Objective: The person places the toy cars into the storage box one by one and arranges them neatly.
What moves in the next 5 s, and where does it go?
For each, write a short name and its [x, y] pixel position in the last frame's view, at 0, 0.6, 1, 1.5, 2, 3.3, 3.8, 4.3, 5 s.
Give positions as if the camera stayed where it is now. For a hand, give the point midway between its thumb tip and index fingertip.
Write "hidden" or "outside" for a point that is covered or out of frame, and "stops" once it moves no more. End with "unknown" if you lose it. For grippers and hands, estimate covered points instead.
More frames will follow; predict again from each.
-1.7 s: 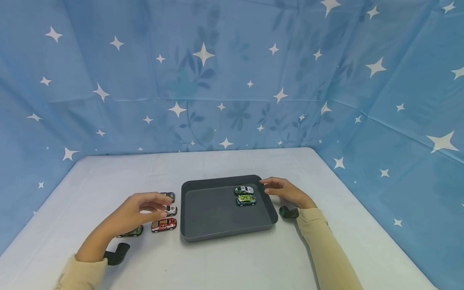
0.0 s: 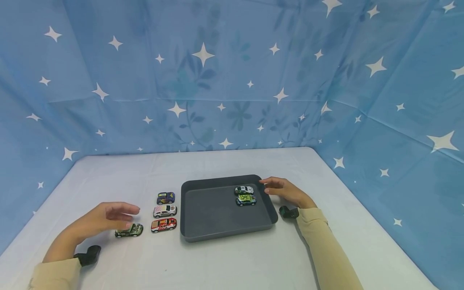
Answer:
green camouflage toy car: [129, 230] [130, 230] [130, 229] [131, 228] [132, 220] [150, 207] [161, 206] [172, 206] [186, 203]
left hand: [136, 220] [134, 228] [133, 230] [134, 230] [136, 222] [155, 209] [167, 208] [178, 208] [192, 207]

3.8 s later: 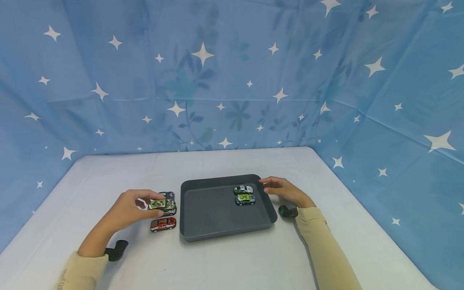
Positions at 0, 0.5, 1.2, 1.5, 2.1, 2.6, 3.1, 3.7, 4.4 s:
green camouflage toy car: [161, 205] [172, 205] [186, 202] [194, 200] [207, 194] [217, 191] [226, 191] [234, 193] [244, 198]
left hand: [167, 208] [178, 208] [191, 206] [198, 203] [212, 196] [222, 193] [232, 192] [238, 194] [249, 201]

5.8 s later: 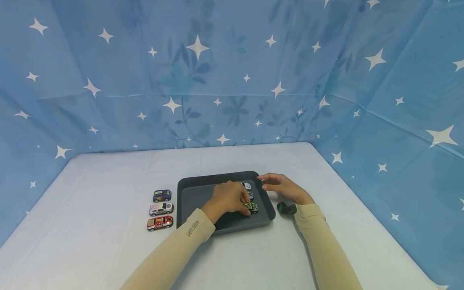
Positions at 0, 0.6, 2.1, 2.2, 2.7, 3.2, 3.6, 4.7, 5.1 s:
left hand: [253, 209] [252, 201] [212, 182] [207, 180] [184, 173] [170, 175] [166, 180] [164, 196] [164, 193]

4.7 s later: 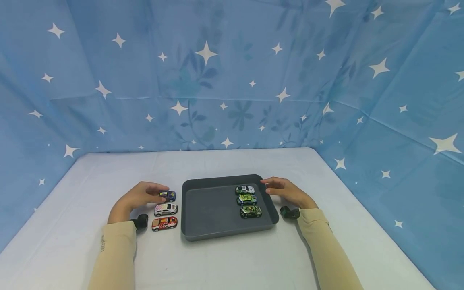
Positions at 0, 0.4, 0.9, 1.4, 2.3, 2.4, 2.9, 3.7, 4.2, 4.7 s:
dark blue toy car: [167, 196] [167, 194] [170, 184] [175, 180] [191, 182] [193, 182] [201, 179] [212, 179] [214, 185] [213, 190]
left hand: [169, 197] [169, 194] [173, 184] [179, 180] [195, 181] [196, 181] [203, 178] [215, 179] [217, 184] [216, 190]

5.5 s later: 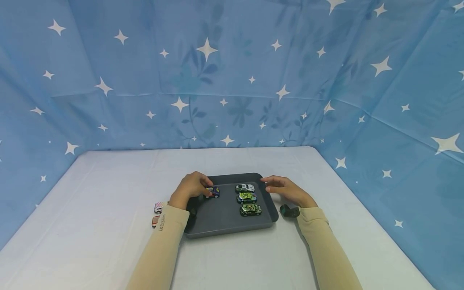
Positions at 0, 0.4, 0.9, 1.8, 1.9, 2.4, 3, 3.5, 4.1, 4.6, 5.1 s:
left hand: [214, 192] [215, 191] [215, 189] [212, 189] [211, 191] [199, 193] [189, 193] [181, 197] [174, 202] [169, 208] [170, 207]

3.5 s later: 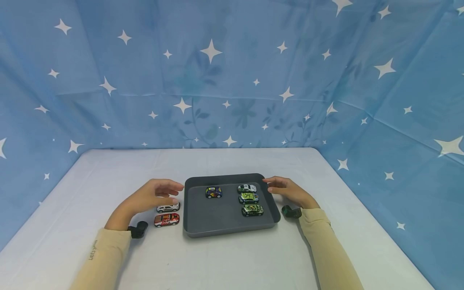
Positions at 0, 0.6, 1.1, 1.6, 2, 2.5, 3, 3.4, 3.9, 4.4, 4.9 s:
white and pink toy car: [168, 207] [168, 207] [168, 205] [169, 203] [168, 195] [173, 189] [183, 190] [190, 193] [203, 193] [208, 193] [217, 191]
left hand: [183, 196] [176, 201] [171, 208] [172, 206] [173, 198] [179, 191] [188, 192] [195, 194] [207, 195] [211, 196] [220, 193]

